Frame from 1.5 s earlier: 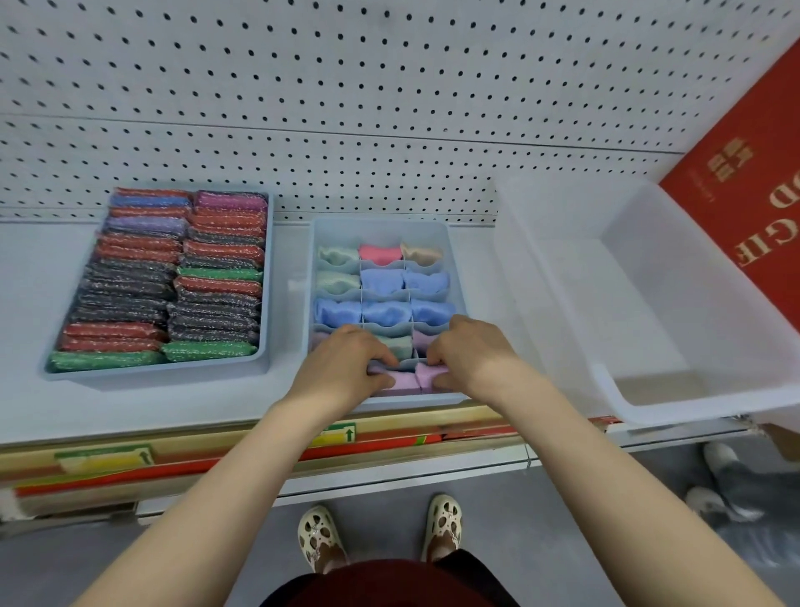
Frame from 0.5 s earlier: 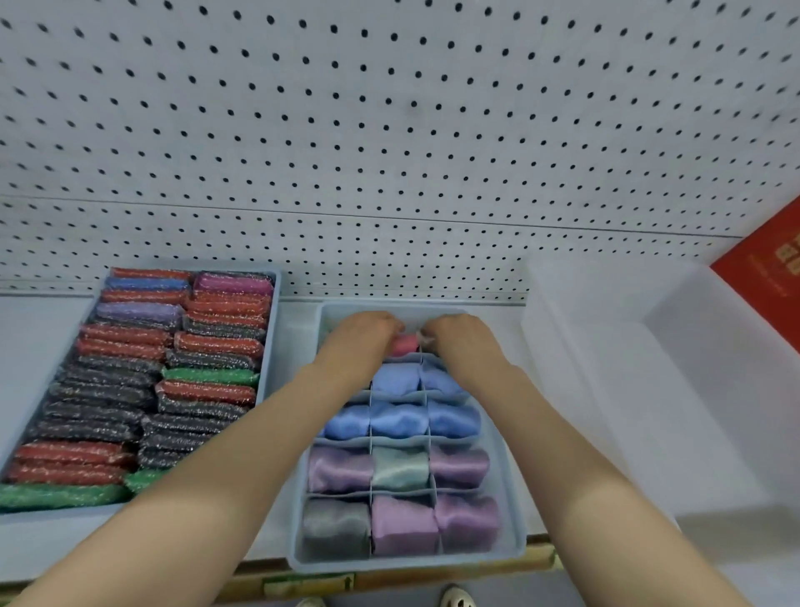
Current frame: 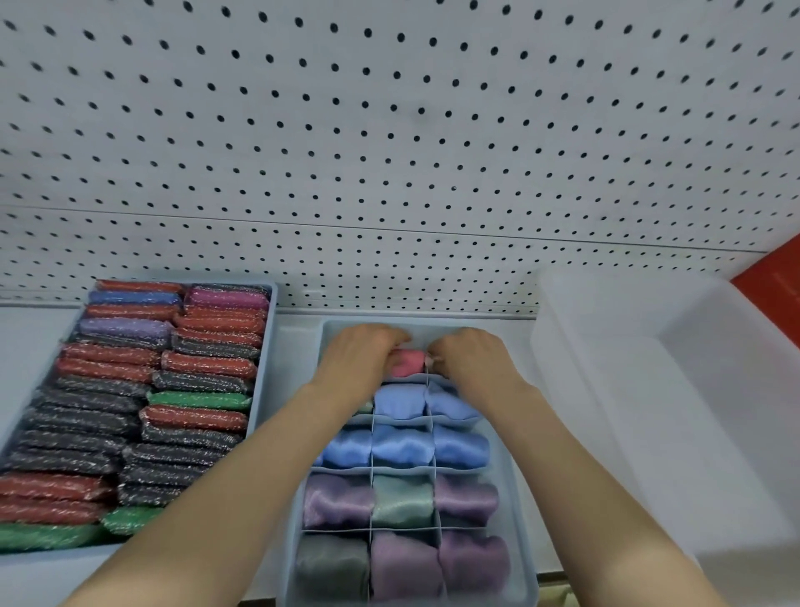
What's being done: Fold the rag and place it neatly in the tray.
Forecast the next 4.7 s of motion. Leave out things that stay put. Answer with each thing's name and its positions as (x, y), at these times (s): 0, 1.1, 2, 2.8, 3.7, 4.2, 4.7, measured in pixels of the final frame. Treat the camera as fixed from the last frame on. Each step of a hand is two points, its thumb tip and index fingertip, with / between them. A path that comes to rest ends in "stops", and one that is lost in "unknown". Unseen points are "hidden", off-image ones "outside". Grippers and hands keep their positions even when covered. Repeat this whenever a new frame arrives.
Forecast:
light blue divided tray of rolled cloths: (406, 457) (406, 457) (410, 435) (408, 429) (409, 425) (403, 414) (406, 399)
left hand: (401, 354)/(408, 335) (327, 439)/(346, 421) (374, 376)/(384, 356) (384, 377)/(394, 360) (398, 413)/(395, 401) (353, 405)/(365, 397) (367, 439)/(367, 432)
right hand: (440, 362)/(435, 355) (398, 409)/(392, 394) (456, 376)/(438, 366) (431, 374)/(431, 372) (462, 419)/(449, 412) (412, 409)/(413, 402) (406, 448)/(410, 450)

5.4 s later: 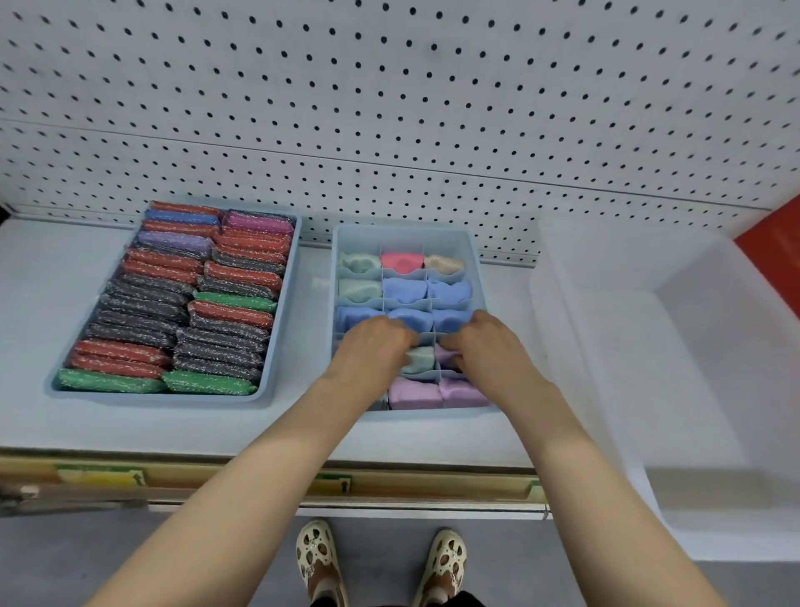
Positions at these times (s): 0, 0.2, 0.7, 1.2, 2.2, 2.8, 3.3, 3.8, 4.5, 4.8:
light blue divided tray of rolled cloths: (408, 318) (408, 318) (408, 318) (408, 318) (408, 318) (408, 318) (408, 318) (408, 318) (374, 314) (366, 311)
left hand: (401, 347)/(406, 349) (401, 391)/(400, 389) (404, 388)/(414, 376) (398, 389)/(411, 379) (206, 251)/(208, 213) (201, 247)/(204, 212) (182, 287)/(193, 258) (168, 320)/(181, 279) (231, 351)/(247, 296) (228, 345)/(245, 291)
right hand: (469, 377)/(463, 373) (460, 380)/(470, 385) (453, 381)/(460, 386) (447, 384)/(450, 386) (241, 247)/(258, 226) (241, 222)/(242, 224) (216, 280)/(237, 254) (193, 322)/(227, 286) (450, 349)/(462, 304) (446, 344)/(461, 292)

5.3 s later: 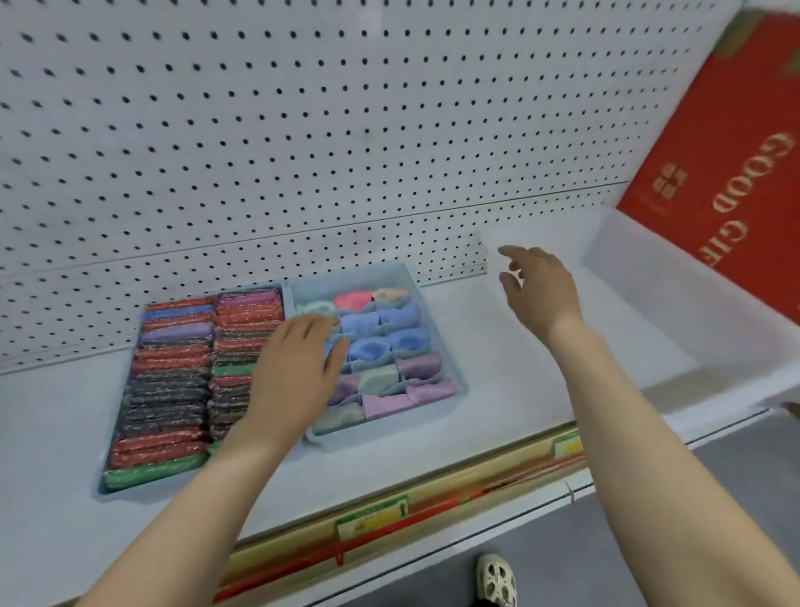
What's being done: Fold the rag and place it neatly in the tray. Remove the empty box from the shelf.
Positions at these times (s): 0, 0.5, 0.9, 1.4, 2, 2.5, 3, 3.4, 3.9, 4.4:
empty translucent white plastic box: (638, 319) (604, 325) (599, 354) (674, 540) outside outside outside hidden hidden hidden
left hand: (342, 341)/(331, 328) (571, 293)/(532, 294) (576, 352)/(554, 338) outside outside outside unknown
right hand: (509, 273)/(503, 249) (668, 275)/(676, 244) (689, 285)/(686, 273) (793, 461)/(775, 429) outside outside outside unknown

